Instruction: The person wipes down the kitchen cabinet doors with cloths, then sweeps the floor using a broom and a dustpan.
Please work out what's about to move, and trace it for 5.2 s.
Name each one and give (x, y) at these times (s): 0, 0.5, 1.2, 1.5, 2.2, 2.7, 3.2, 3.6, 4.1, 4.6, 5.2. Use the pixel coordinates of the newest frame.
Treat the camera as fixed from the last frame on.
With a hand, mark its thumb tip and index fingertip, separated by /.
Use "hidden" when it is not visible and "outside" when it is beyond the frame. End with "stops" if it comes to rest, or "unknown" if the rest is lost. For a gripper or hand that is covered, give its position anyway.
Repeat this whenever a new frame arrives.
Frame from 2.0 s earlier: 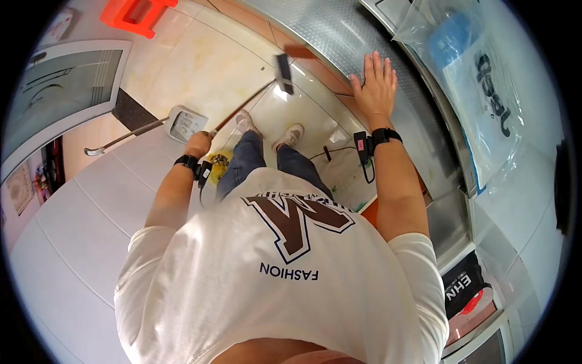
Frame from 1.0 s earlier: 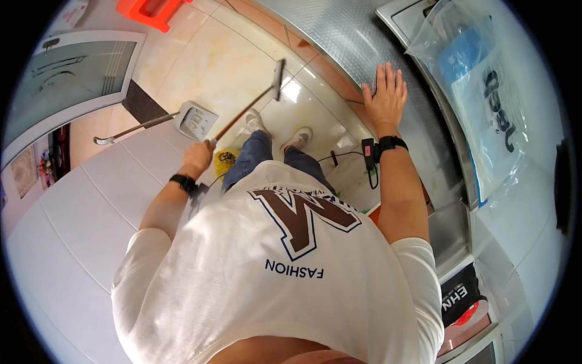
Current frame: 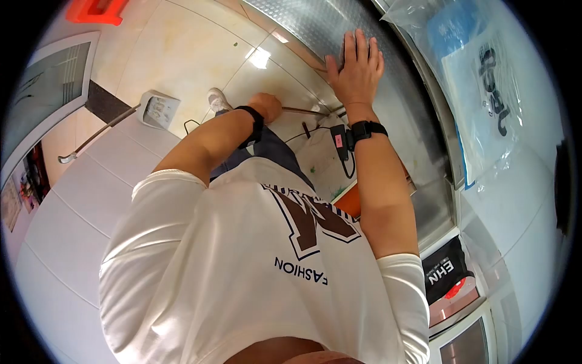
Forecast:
long-handled broom: (303, 111) (236, 93) (201, 110) (205, 128) (199, 107) (172, 109) (194, 123) (174, 93) (210, 106) (207, 94) (202, 91)
left hand: (271, 113)/(269, 111) (187, 123)/(180, 127) (155, 151)/(155, 140) (171, 182)/(177, 164) (175, 159)/(179, 142) (166, 169)/(167, 152) (177, 173)/(180, 158) (173, 134)/(174, 122) (185, 154)/(190, 139) (181, 143)/(186, 125) (180, 141)/(183, 125)

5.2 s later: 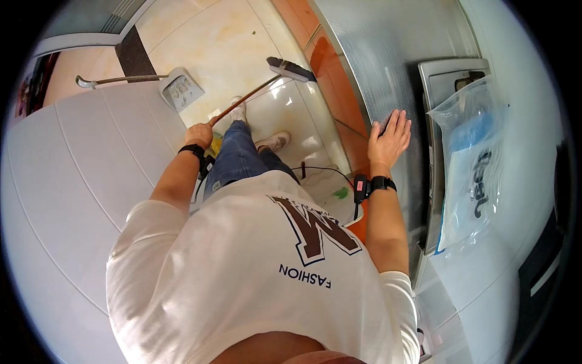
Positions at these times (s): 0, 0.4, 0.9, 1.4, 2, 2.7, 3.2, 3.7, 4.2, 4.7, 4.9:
long-handled broom: (248, 96) (246, 93) (263, 95) (260, 88) (267, 56) (233, 58) (225, 27) (250, 70) (247, 60) (243, 10) (248, 9)
left hand: (206, 130)/(215, 117) (214, 133)/(218, 115) (273, 140)/(269, 128) (268, 136)/(262, 123) (291, 90)/(282, 85) (234, 104)/(231, 94) (238, 53)/(235, 51) (241, 115)/(240, 103) (246, 105)/(242, 93) (267, 30)/(265, 27) (268, 27)/(266, 25)
right hand: (376, 123)/(397, 111) (377, 123)/(397, 111) (369, 107)/(386, 90) (344, 41)/(362, 25) (344, 40)/(362, 24) unknown

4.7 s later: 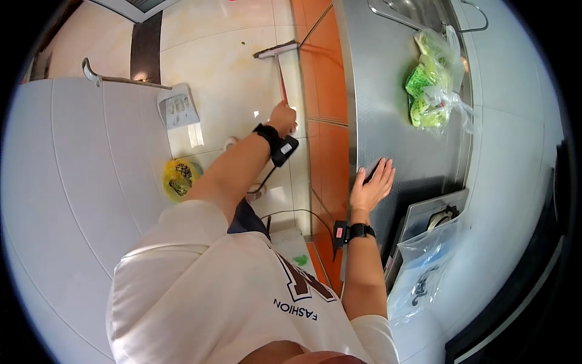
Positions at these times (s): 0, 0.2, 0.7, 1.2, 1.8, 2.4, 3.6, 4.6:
long-handled broom: (281, 76) (284, 74) (288, 44) (266, 34) (225, 80) (202, 146) (204, 141) (263, 100)
left hand: (294, 112)/(293, 106) (295, 106)/(293, 100) (303, 71)/(303, 71) (279, 62)/(279, 62) (212, 120)/(211, 116) (191, 193)/(190, 185) (205, 177)/(205, 170) (259, 141)/(256, 132)

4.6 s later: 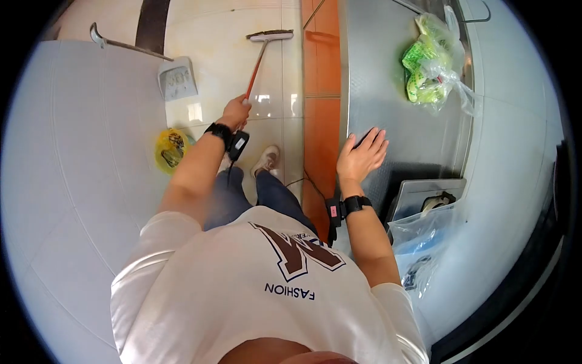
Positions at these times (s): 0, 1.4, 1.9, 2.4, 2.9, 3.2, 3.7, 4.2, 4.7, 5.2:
long-handled broom: (257, 66) (136, 26) outside outside outside outside outside outside outside outside
left hand: (250, 105)/(248, 97) (145, 47)/(147, 48) (154, 7)/(154, 10) (141, 2)/(141, 3) outside outside outside outside outside outside
right hand: (353, 136)/(378, 129) (338, 86)/(364, 77) outside unknown

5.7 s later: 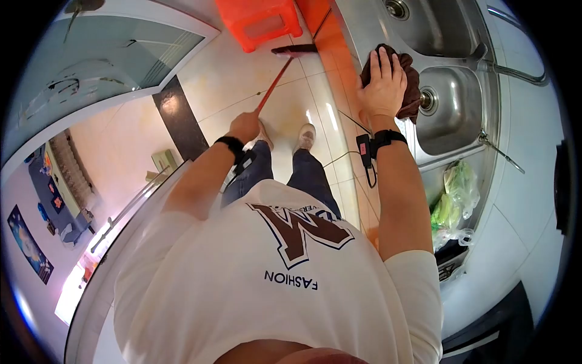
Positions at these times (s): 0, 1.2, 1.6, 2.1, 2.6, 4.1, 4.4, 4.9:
long-handled broom: (275, 82) (210, 109) (240, 140) (235, 147) (211, 106) (259, 79) (289, 100) (288, 59)
left hand: (254, 122)/(256, 110) (207, 165)/(205, 151) (214, 193)/(219, 176) (221, 195)/(221, 182) (212, 149)/(211, 140) (238, 124)/(241, 110) (252, 148)/(259, 133) (240, 96)/(254, 82)

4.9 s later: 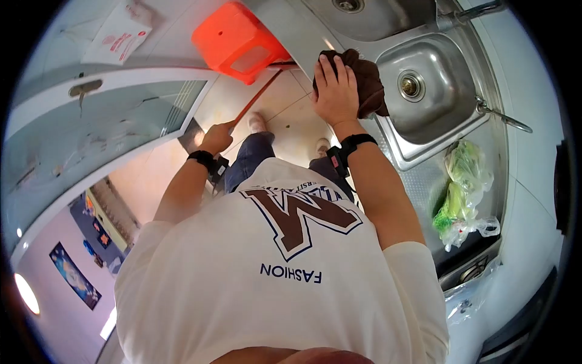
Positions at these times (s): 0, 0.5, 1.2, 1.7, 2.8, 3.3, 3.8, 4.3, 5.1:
long-handled broom: (258, 94) (245, 72) (240, 90) (224, 130) (221, 119) (225, 121) (222, 162) (220, 178) (231, 168)
gray long-handled dustpan: (253, 198) (253, 198) (253, 198) (251, 213) (256, 178) (255, 175) (255, 181) (252, 184) (251, 193)
left hand: (227, 137)/(236, 121) (199, 93)/(214, 85) (204, 95)/(211, 89) (190, 124)/(203, 119) (178, 104)/(193, 103) (198, 125)/(205, 122) (185, 151)/(195, 147) (190, 164)/(205, 157) (194, 157)/(207, 150)
right hand: (318, 86)/(319, 63) (316, 87)/(316, 58) (249, 244)/(267, 261) (210, 253)/(215, 254) (218, 237)/(224, 229) (216, 227)/(225, 237) (216, 225)/(224, 232) (214, 232)/(221, 239) (213, 229)/(220, 235)

